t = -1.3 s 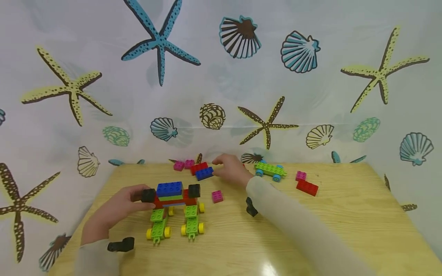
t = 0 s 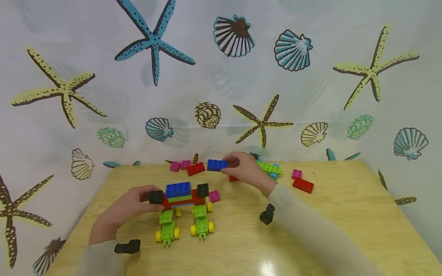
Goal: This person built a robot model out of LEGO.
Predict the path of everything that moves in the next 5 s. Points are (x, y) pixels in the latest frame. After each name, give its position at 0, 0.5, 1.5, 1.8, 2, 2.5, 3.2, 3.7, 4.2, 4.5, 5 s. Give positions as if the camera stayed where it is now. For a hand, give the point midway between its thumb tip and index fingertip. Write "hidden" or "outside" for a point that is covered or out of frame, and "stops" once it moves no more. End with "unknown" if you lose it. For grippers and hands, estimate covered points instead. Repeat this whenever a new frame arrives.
LEGO robot model with yellow wheels: (182, 207) (246, 210) (259, 209) stops
blue 2x4 brick: (218, 165) (260, 169) (261, 185) stops
left hand: (161, 194) (217, 195) (229, 192) stops
right hand: (211, 163) (250, 166) (251, 179) (250, 178) (247, 178) (247, 178) (250, 178) stops

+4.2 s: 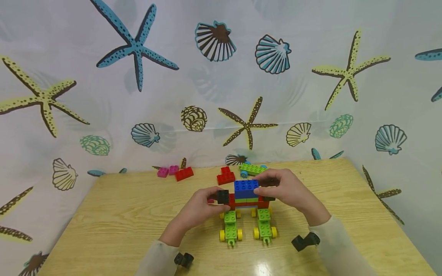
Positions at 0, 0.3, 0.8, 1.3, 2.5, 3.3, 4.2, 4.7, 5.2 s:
LEGO robot model with yellow wheels: (247, 209) (247, 209) (247, 210) (243, 210) (221, 211) (221, 211) (224, 211) (231, 210) (234, 211)
blue 2x4 brick: (247, 186) (247, 186) (246, 186) (242, 186) (219, 187) (219, 186) (222, 187) (229, 186) (232, 188)
red 2x4 brick: hidden hidden hidden hidden (290, 184) (290, 184) (286, 181) (258, 178) (245, 181)
left hand: (217, 193) (217, 193) (219, 193) (216, 193) (197, 194) (197, 194) (199, 195) (205, 196) (207, 195)
right hand: (240, 181) (240, 181) (240, 181) (246, 174) (273, 178) (272, 179) (267, 176) (243, 174) (231, 175)

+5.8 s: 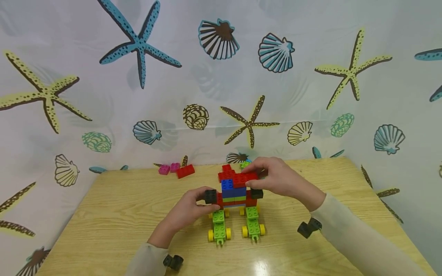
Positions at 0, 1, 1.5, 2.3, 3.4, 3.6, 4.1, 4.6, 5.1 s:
LEGO robot model with yellow wheels: (235, 209) (234, 211) (235, 211) (254, 209) (261, 208) stops
blue 2x4 brick: (233, 186) (232, 190) (232, 189) (252, 187) (260, 186) stops
red 2x4 brick: (246, 179) (245, 183) (245, 183) (265, 181) (274, 181) stops
left hand: (209, 193) (209, 195) (209, 195) (206, 181) (212, 174) (211, 175) (210, 176) (210, 173) (213, 170)
right hand: (231, 175) (222, 179) (219, 183) (239, 182) (247, 182) stops

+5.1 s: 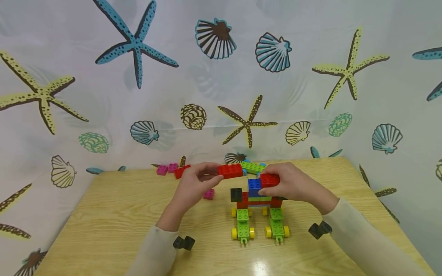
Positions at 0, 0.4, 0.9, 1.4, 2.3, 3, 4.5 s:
blue 2x4 brick: (258, 186) (255, 188) (251, 191) stops
red 2x4 brick: (271, 180) (267, 181) stops
red 2x4 brick: (231, 171) (238, 177) (240, 181) stops
left hand: (211, 169) (216, 173) (218, 177) (218, 178) (219, 179) (222, 179) (224, 181)
right hand: (245, 184) (241, 183) (237, 183) (233, 176) (233, 179) (236, 179) (240, 178)

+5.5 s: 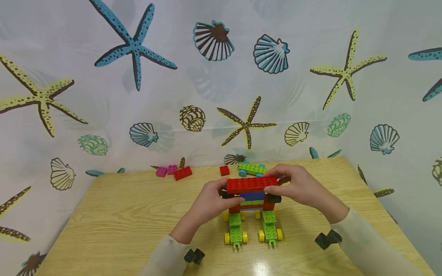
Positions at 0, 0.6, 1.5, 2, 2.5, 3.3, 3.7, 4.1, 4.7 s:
LEGO robot model with yellow wheels: (252, 210) (220, 205) (121, 205) (124, 205) (125, 205) (142, 203) (182, 203) (222, 204) (240, 204)
blue 2x4 brick: (253, 194) (218, 187) (114, 188) (117, 188) (118, 187) (135, 186) (177, 186) (221, 188) (240, 189)
red 2x4 brick: (264, 183) (229, 177) (120, 174) (124, 174) (125, 174) (142, 173) (187, 174) (233, 177) (253, 179)
red 2x4 brick: (239, 186) (205, 179) (92, 186) (96, 186) (97, 185) (116, 182) (162, 180) (208, 180) (225, 182)
red 2x4 brick: (182, 173) (182, 173) (183, 172) (190, 174) (190, 176) (196, 167) (211, 159) (231, 159) (237, 174)
left hand: (230, 187) (199, 182) (102, 185) (106, 185) (108, 185) (124, 182) (163, 181) (203, 183) (220, 183)
right hand: (249, 180) (230, 167) (178, 168) (182, 169) (185, 172) (192, 165) (206, 156) (226, 155) (233, 168)

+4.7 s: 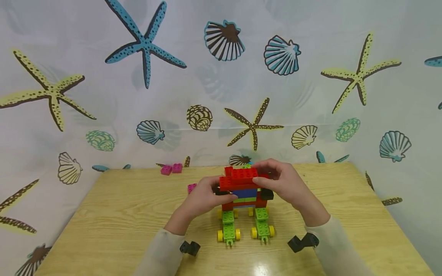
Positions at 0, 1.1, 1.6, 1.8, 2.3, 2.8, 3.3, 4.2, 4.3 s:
left hand: (225, 185) (223, 171) (223, 171) (223, 171) (223, 173) (222, 173) (223, 175) (218, 177) (218, 177)

